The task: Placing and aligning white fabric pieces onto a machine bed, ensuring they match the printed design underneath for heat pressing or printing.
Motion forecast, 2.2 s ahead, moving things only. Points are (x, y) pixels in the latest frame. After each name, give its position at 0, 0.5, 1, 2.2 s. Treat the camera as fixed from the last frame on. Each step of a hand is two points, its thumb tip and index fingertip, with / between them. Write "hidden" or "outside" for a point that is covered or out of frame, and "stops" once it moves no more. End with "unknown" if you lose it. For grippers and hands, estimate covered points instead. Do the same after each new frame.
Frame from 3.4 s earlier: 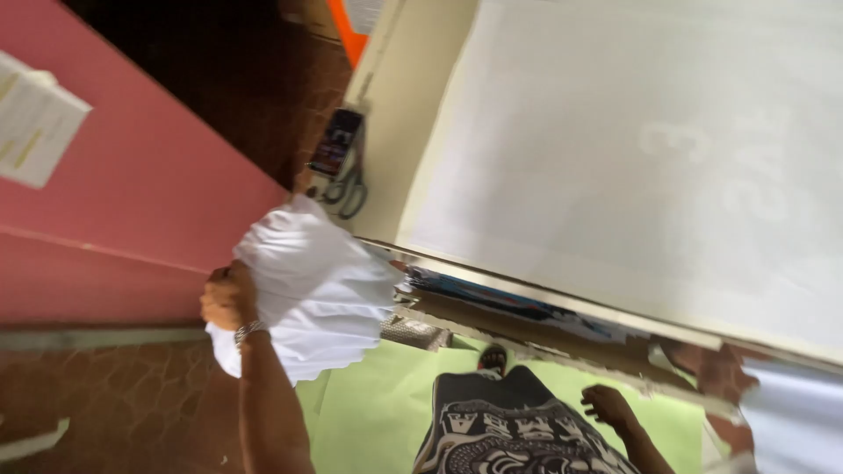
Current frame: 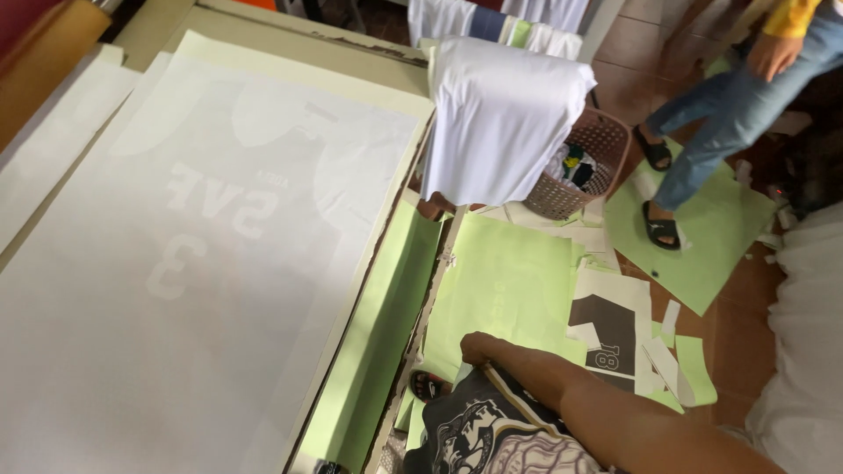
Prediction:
right hand: (465, 356)/(468, 359) (458, 356)/(463, 359) (494, 388)/(495, 386) (315, 324)/(312, 309)

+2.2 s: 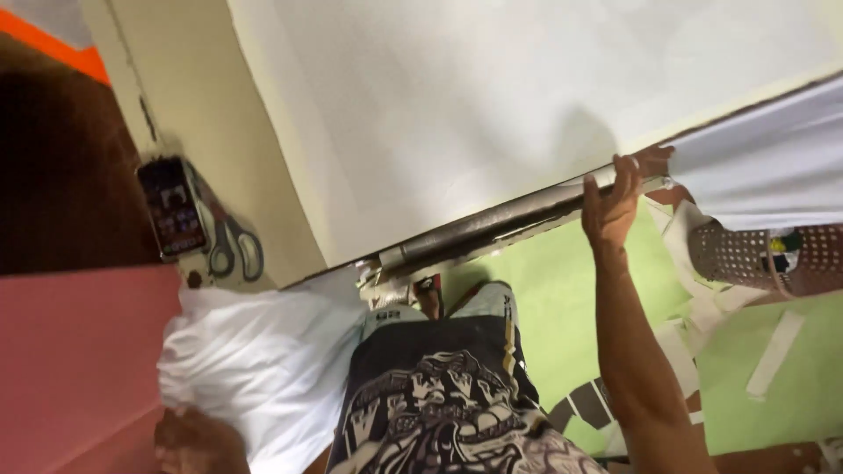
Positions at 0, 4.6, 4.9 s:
white fabric panel on "SVF 3" transfer paper: (540, 46) outside outside
right hand: (596, 171)/(617, 157) (555, 144)/(583, 138) (546, 156)/(576, 158)

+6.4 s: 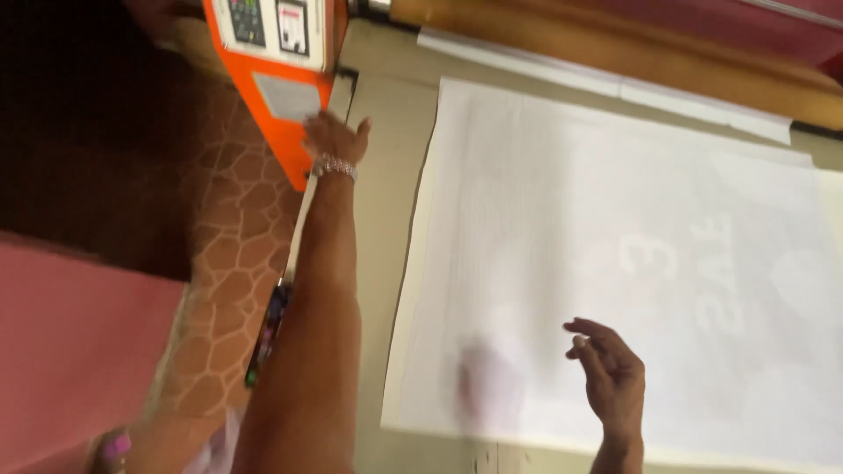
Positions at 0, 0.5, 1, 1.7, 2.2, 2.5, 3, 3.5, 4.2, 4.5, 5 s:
left hand: (368, 118)/(319, 110) (366, 118)/(314, 102) (364, 110)/(312, 98) (357, 125)/(315, 115) (378, 131)/(351, 120) (499, 431)/(495, 434) outside outside outside outside outside/(625, 464)
right hand: (579, 340)/(572, 324) (432, 35)/(417, 46) (431, 17)/(431, 13) (559, 273)/(562, 298) outside outside outside outside/(670, 464) outside/(664, 460) outside/(679, 466) outside/(687, 467)

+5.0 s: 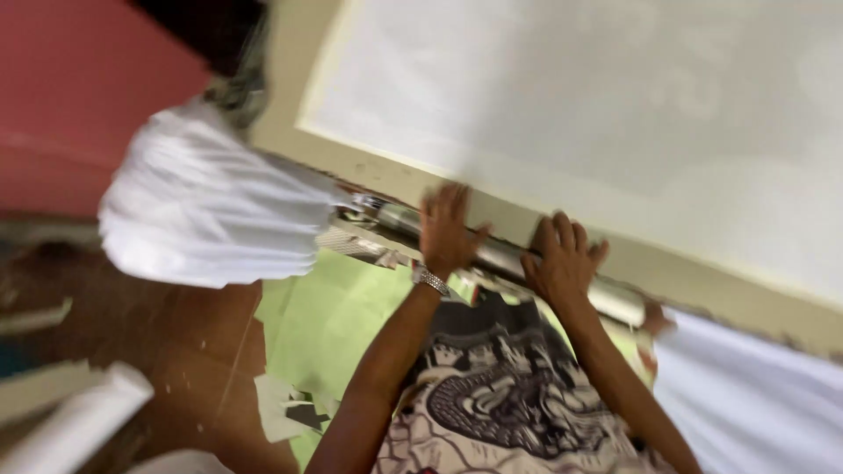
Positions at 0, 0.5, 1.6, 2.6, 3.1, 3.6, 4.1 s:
white fabric panel on "SVF 3" transfer paper: (613, 46) (605, 39) outside outside outside stops
left hand: (492, 218)/(468, 182) (487, 208)/(464, 179) (473, 169)/(442, 149) (443, 124)/(420, 106) (440, 116)/(420, 99) stops
right hand: (521, 250)/(547, 216) (611, 253)/(636, 235) (571, 200)/(598, 185) (545, 158)/(568, 151) (548, 157)/(569, 147) (548, 155)/(570, 144) (544, 150)/(569, 140)

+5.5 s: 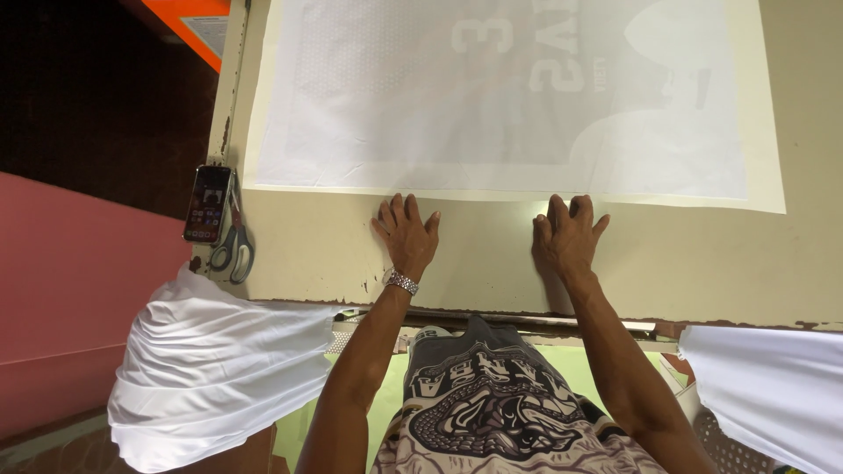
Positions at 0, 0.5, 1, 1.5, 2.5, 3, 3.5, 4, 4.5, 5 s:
left hand: (436, 212)/(410, 199) (435, 210)/(410, 197) (435, 209)/(409, 196) (436, 208)/(409, 195) (434, 205)/(408, 191) (442, 239)/(417, 215) (441, 244)/(417, 216) (513, 295)/(498, 253) (841, 274)/(808, 232) outside/(827, 221)
right hand: (540, 214)/(554, 200) (539, 213)/(553, 198) (539, 210)/(553, 196) (537, 210)/(553, 195) (538, 210)/(557, 192) (535, 250)/(553, 229) (540, 251)/(558, 229) (836, 342)/(832, 346) outside outside

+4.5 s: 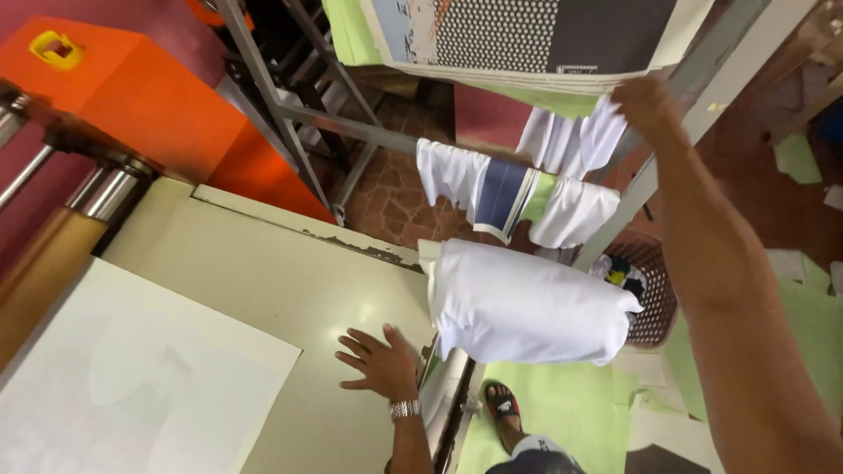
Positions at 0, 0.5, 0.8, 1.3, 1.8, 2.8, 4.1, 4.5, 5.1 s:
black and orange "95" jersey transfer sheet: (540, 20) (529, 9) outside outside (218, 366) outside outside outside outside
left hand: (388, 328)/(349, 333) (383, 313)/(344, 318) (386, 308)/(348, 315) (432, 238)/(434, 216) outside outside outside outside outside
right hand: (607, 88)/(620, 80) (636, 6)/(658, 8) (633, 36)/(652, 59) (657, 51)/(677, 61) (447, 447)/(444, 445) (339, 432)/(352, 418) (379, 398)/(377, 392) (433, 379)/(427, 375) (441, 285)/(446, 279)

